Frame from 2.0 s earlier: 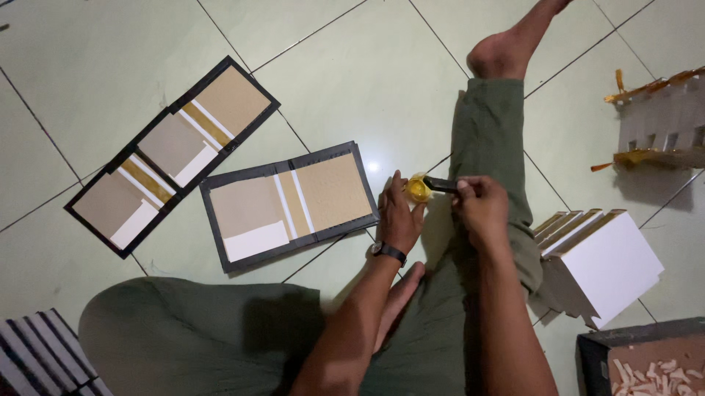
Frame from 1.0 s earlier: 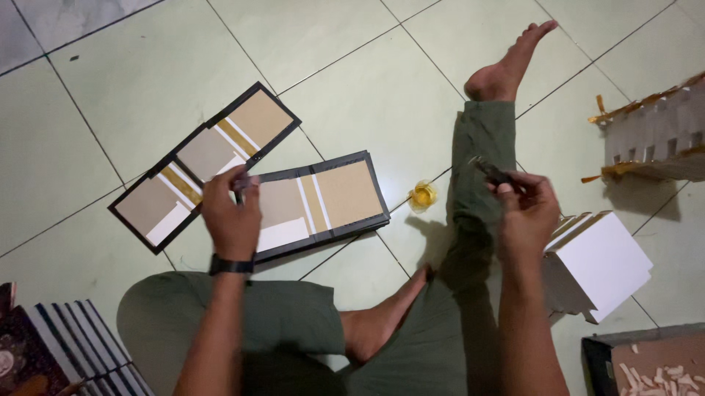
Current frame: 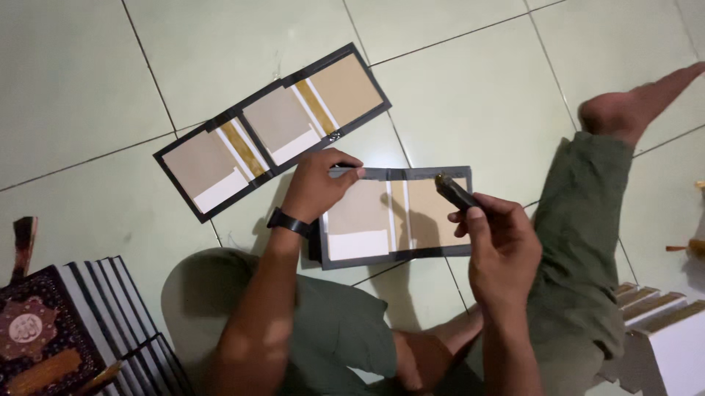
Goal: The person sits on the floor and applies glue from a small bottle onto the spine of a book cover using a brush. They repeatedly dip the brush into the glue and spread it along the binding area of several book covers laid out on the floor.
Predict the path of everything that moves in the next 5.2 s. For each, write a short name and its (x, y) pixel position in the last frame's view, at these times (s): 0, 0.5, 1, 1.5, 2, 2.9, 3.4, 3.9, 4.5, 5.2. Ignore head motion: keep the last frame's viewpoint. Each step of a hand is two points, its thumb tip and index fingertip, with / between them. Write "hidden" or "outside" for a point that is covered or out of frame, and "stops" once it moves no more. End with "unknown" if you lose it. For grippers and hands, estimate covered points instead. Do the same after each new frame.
black flat glue spreader: (456, 194) (425, 183) (422, 187) (412, 195) (411, 186) (406, 184) (404, 196) (406, 222) (410, 225) (408, 232)
left hand: (361, 174)/(363, 166) (377, 180)/(381, 167) (377, 192)/(383, 189) (366, 170)/(361, 171) (296, 125)/(306, 129) (337, 160)/(334, 139) (340, 165)/(335, 143) (344, 172)/(339, 149) (342, 171)/(339, 151) (341, 168)/(353, 161)
right hand: (476, 211)/(476, 199) (443, 195)/(440, 188) (438, 196)/(437, 191) (429, 204)/(427, 199) (430, 193)/(427, 188) (420, 190)/(420, 188) (417, 206)/(418, 203) (419, 232)/(421, 227) (426, 232)/(423, 237) (410, 250)/(409, 235)

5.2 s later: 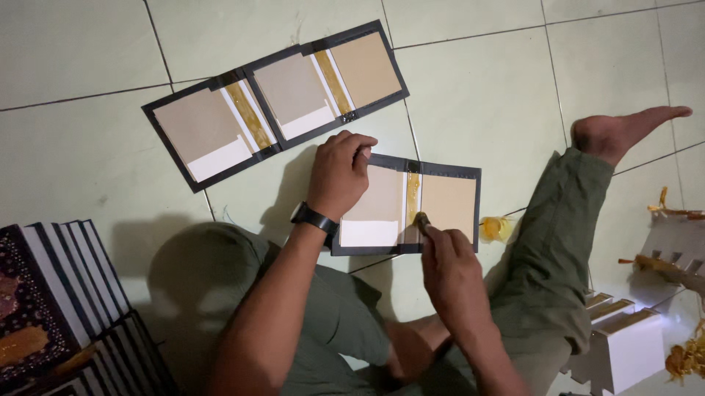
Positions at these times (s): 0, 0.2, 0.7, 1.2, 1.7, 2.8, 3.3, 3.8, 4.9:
black flat glue spreader: (425, 225) (432, 225) (419, 250) (429, 256) (418, 260) (413, 261) (428, 277) (416, 265) (582, 259)
left hand: (362, 151)/(375, 147) (362, 151)/(374, 146) (361, 152)/(374, 144) (362, 152)/(375, 142) (360, 152)/(374, 141) (360, 153)/(375, 140) (361, 152)/(375, 140) (360, 152)/(374, 140) (432, 174)/(429, 183)
right hand: (426, 244)/(425, 229) (438, 245)/(439, 231) (433, 264)/(429, 255) (446, 262)/(436, 260) (432, 268)/(422, 269) (405, 283)/(406, 275) (433, 296)/(439, 290) (421, 280)/(422, 286) (591, 263)/(593, 256)

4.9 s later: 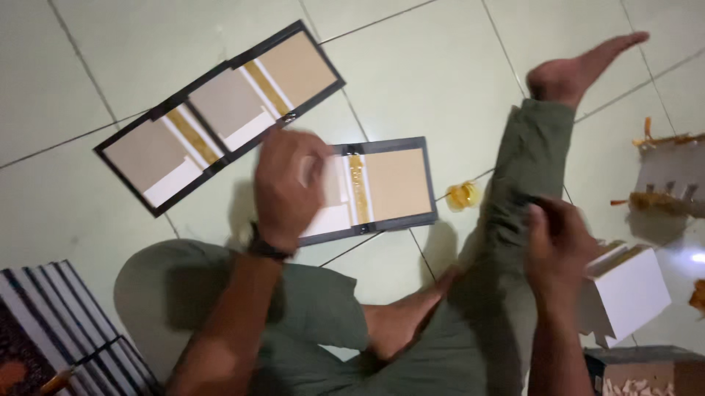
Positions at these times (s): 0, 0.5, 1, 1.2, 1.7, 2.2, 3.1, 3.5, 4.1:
black flat glue spreader: (529, 206) (486, 194) (481, 192) (475, 194) (509, 193) (587, 194) (495, 196) (543, 199) (630, 206)
left hand: (315, 151)/(326, 160) (461, 228)/(449, 185) (468, 208)/(466, 174) (468, 207)/(465, 175) (475, 205)/(467, 176) (468, 208)/(458, 177) (471, 209)/(458, 175) (465, 228)/(452, 186) (504, 296)/(476, 278)
right hand: (537, 208)/(540, 201) (489, 189)/(492, 189) (488, 187)/(490, 190) (485, 189)/(484, 192) (528, 191)/(529, 198) (621, 194)/(610, 197) (507, 199)/(513, 191) (548, 208)/(555, 192) (634, 218)/(644, 203)

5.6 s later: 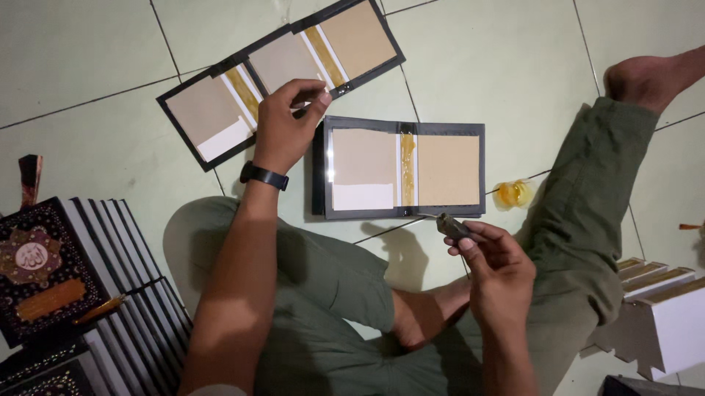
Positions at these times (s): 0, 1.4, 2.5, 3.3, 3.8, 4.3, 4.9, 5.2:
black flat glue spreader: (455, 230) (438, 205) (418, 173) (416, 174) (414, 143) (414, 165) (417, 211) (413, 213)
left hand: (328, 98)/(325, 86) (335, 98)/(331, 88) (341, 122)/(345, 113) stops
right hand: (461, 240)/(468, 224) (447, 218)/(452, 205) (430, 183)/(436, 177) (429, 185)/(430, 178) (426, 154)/(428, 145) (423, 176)/(429, 172) (433, 223)/(435, 218) (427, 226)/(428, 222)

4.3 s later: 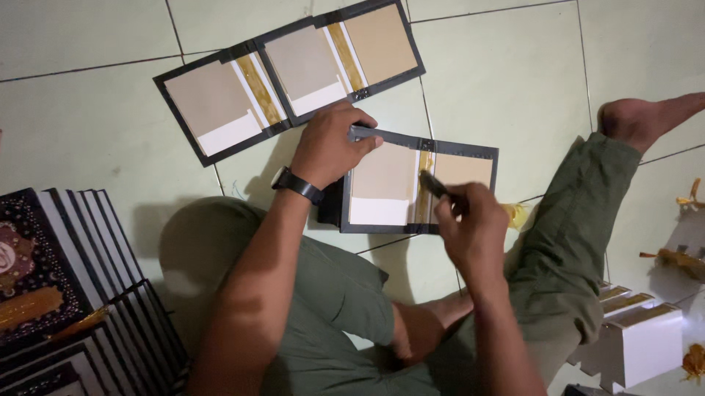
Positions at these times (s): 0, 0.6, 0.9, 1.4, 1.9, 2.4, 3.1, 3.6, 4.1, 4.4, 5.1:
black flat glue spreader: (435, 186) (432, 232) (428, 233) (435, 241) (430, 236) (426, 256) (433, 226) (457, 197) (458, 163) (456, 166) (451, 170)
right hand: (443, 198)/(450, 195) (447, 246)/(450, 240) (442, 248)/(443, 245) (444, 261)/(452, 261) (436, 256)/(441, 253) (432, 277)/(436, 273) (446, 239)/(450, 236) (478, 205)/(477, 200) (482, 169)/(473, 166) (481, 167)/(472, 167) (475, 168)/(467, 171)

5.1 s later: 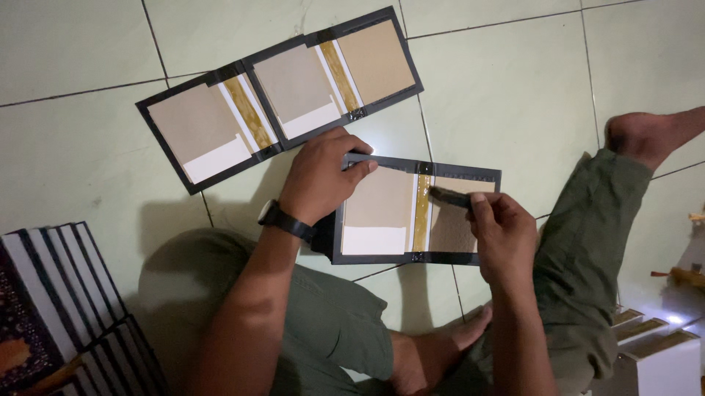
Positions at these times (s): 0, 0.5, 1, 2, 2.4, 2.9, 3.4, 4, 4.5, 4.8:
black flat glue spreader: (452, 197) (459, 208) (450, 225) (443, 264) (439, 254) (439, 270) (499, 299) (461, 263) (460, 291) (461, 296)
open black-edged book cover: (421, 212) (421, 213) (420, 213) (421, 214) (422, 214) (421, 215) (423, 214) (426, 207) (422, 218) (465, 157)
left hand: (366, 163)/(369, 151) (364, 163)/(368, 153) (372, 162)/(368, 157) (373, 163)/(369, 156) (374, 163)/(369, 154) (373, 163)/(370, 155) (372, 160)/(370, 153) (375, 149)/(368, 144) (354, 194)/(349, 175) (394, 133)/(388, 115)
right hand: (477, 196)/(469, 198) (485, 213)/(475, 215) (474, 235)/(469, 230) (462, 278)/(463, 272) (457, 267)/(456, 260) (457, 280)/(456, 280) (521, 326)/(526, 317) (477, 281)/(470, 270) (472, 309)/(468, 298) (473, 312)/(463, 301)

